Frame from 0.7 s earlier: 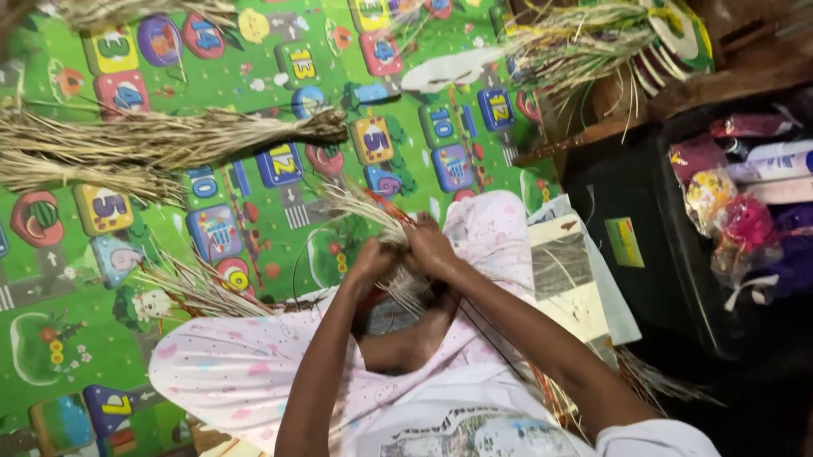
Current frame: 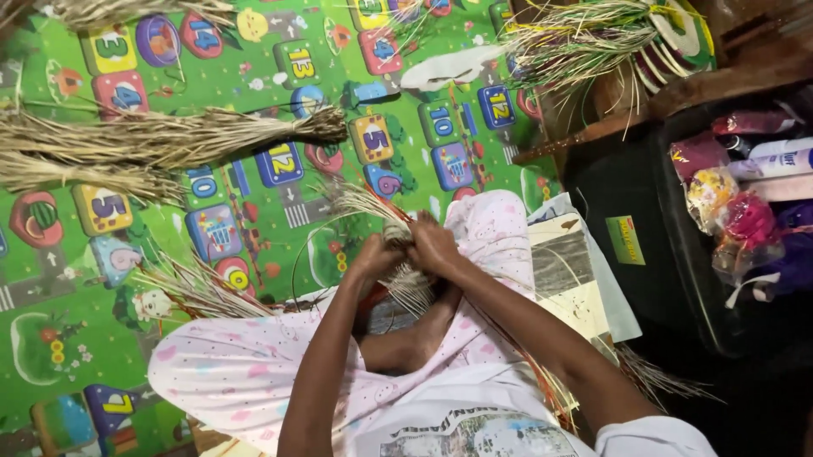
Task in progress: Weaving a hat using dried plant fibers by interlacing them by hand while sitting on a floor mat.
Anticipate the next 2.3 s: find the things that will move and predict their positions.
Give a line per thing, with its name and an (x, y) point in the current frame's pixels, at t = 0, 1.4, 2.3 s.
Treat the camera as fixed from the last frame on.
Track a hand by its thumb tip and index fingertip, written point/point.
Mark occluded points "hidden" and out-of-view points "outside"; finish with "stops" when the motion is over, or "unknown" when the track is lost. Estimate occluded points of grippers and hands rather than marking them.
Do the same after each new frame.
right hand: (412, 248)/(413, 234) (401, 232)/(412, 221) (412, 252)/(413, 224)

